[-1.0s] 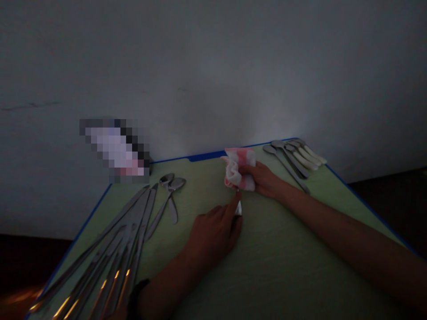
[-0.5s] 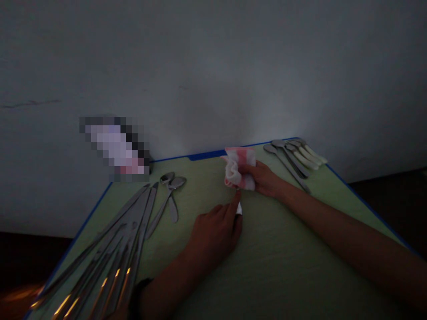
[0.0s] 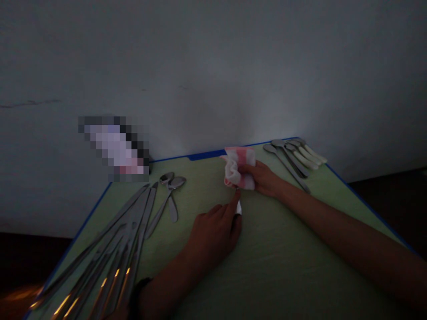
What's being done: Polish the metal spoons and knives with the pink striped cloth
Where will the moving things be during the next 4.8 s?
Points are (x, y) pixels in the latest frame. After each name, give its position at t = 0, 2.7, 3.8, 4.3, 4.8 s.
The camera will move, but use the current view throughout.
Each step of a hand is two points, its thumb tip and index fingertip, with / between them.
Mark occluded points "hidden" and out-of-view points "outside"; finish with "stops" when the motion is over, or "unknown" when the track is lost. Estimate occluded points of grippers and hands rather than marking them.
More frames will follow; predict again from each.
pink and white striped cloth: (239, 168) (260, 170) (241, 174) (246, 172) (234, 171)
metal spoon: (238, 190) (241, 194) (236, 196) (236, 197) (234, 199)
left hand: (238, 219)/(240, 193) (238, 217)/(232, 228) stops
right hand: (237, 169)/(234, 165) (255, 150)/(248, 168) (241, 160)/(235, 166) (246, 154)/(243, 165) (239, 162)/(234, 167)

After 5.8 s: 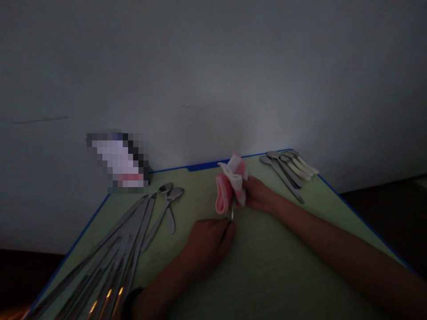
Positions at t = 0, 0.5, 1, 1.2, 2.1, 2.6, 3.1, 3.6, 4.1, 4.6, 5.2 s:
pink and white striped cloth: (232, 183) (234, 182) (239, 178) (234, 183) (242, 175) (239, 175) (239, 176) (236, 179) (237, 179) (234, 187) (226, 188)
metal spoon: (232, 211) (230, 201) (234, 198) (236, 205) (249, 199) (222, 189) (228, 196) (234, 203) (241, 205) (236, 201) (229, 192)
left hand: (234, 226)/(228, 241) (229, 218)/(224, 241) (236, 221)/(231, 240) (239, 227)/(233, 244) (236, 225)/(242, 223) (214, 201)/(228, 206) unknown
right hand: (234, 179)/(231, 182) (243, 173)/(236, 171) (247, 162)/(240, 165) (238, 172)/(235, 175) (247, 167)/(244, 170) (247, 166)/(239, 164) (254, 159)/(236, 164) (240, 171)/(238, 171) (239, 174)/(239, 176) (236, 176)/(236, 185) (232, 182)/(233, 195)

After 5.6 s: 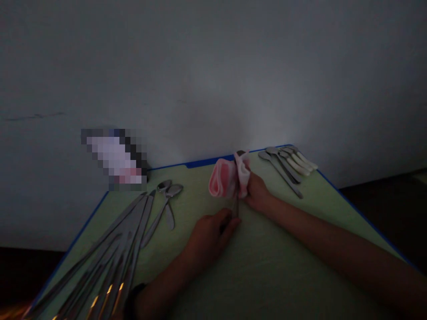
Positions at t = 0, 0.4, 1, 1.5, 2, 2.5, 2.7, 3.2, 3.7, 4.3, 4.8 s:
pink and white striped cloth: (229, 176) (234, 169) (228, 175) (227, 177) (228, 178) (229, 176) (229, 179) (231, 176) (229, 182) (229, 185) (227, 181)
metal spoon: (236, 193) (235, 198) (230, 196) (228, 197) (229, 200) (230, 200) (230, 201) (232, 201) (233, 205) (231, 208) (227, 203)
left hand: (237, 220)/(232, 230) (233, 229)/(236, 227) (230, 213)/(234, 207) (231, 212)/(234, 205) (232, 215)/(236, 207) (233, 216)/(237, 209) (233, 216)/(238, 210) (234, 217)/(239, 209) (235, 220)/(239, 214) (235, 219)/(239, 220) (230, 211)/(233, 217)
right hand: (240, 165)/(234, 174) (247, 158)/(237, 160) (231, 175)/(231, 170) (237, 171)/(232, 170) (232, 175)/(230, 171) (235, 169)/(231, 170) (232, 174)/(230, 171) (241, 163)/(232, 168) (236, 168)/(228, 169) (231, 176)/(229, 170) (236, 176)/(232, 169)

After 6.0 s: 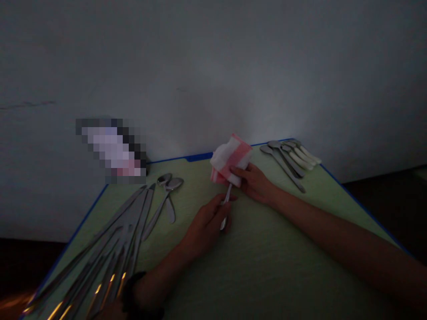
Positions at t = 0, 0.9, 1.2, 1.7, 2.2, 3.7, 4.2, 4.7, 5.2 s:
pink and white striped cloth: (230, 161) (229, 165) (231, 168) (232, 169) (238, 161) (229, 164) (234, 163) (233, 168) (238, 162)
metal spoon: (229, 190) (227, 191) (230, 194) (234, 196) (235, 191) (209, 172) (228, 188) (227, 193) (243, 173)
left hand: (230, 203)/(236, 198) (228, 202)/(234, 197) (231, 206)/(237, 200) (235, 215)/(238, 207) (234, 221)/(233, 239) (216, 198)/(221, 207) (229, 211)/(229, 228) (227, 204)/(226, 225) (221, 198)/(224, 217)
right hand: (232, 169)/(230, 164) (238, 170)/(234, 163) (235, 165)/(231, 163) (238, 163)/(232, 164) (244, 155)/(238, 165) (240, 158)/(230, 155) (243, 155)/(234, 156) (235, 167)/(231, 173) (239, 159)/(235, 170)

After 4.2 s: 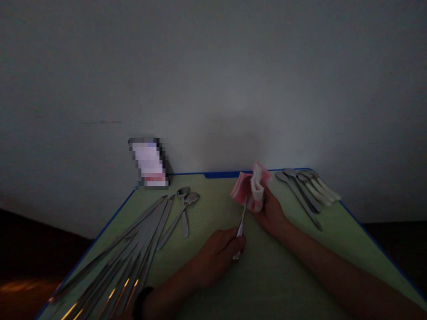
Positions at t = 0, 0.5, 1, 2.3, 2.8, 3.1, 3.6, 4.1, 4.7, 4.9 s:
pink and white striped cloth: (252, 188) (250, 193) (254, 187) (242, 221) (251, 236) (273, 228) (285, 211) (278, 210) (286, 193) (265, 201)
metal spoon: (244, 212) (243, 217) (259, 199) (225, 207) (232, 226) (248, 226) (254, 218) (251, 216) (243, 198) (239, 194)
left hand: (244, 237)/(242, 255) (242, 229)/(238, 251) (238, 222)/(238, 242) (215, 202)/(221, 201) (235, 216)/(234, 228) (238, 217)/(239, 230) (234, 213)/(237, 226) (231, 213)/(233, 225) (219, 203)/(224, 213) (214, 201)/(222, 208)
right hand: (261, 181)/(252, 180) (253, 192)/(248, 198) (257, 185)/(251, 194) (241, 216)/(240, 222) (252, 234)/(250, 236) (268, 228)/(275, 232) (282, 212)/(290, 218) (274, 212)/(283, 217) (284, 191)/(290, 200) (266, 200)/(271, 208)

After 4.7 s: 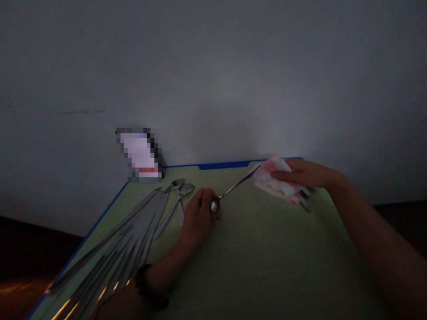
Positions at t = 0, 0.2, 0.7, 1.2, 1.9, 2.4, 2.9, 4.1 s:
pink and white striped cloth: (278, 180) (258, 189) (244, 196) stops
metal spoon: (236, 185) (232, 181) (244, 190) (251, 186) (298, 175) (298, 177) (298, 179) hidden
left hand: (213, 191)/(218, 201) (208, 189)/(216, 196) (230, 207)/(226, 201) (232, 212)/(228, 192) (233, 218)/(241, 201) stops
right hand: (275, 177)/(281, 185) (259, 186)/(264, 194) (264, 182)/(256, 186) (269, 190)/(266, 195) (296, 166)/(299, 170) (293, 172)/(297, 172) (294, 176)/(296, 176) (295, 178)/(296, 174)

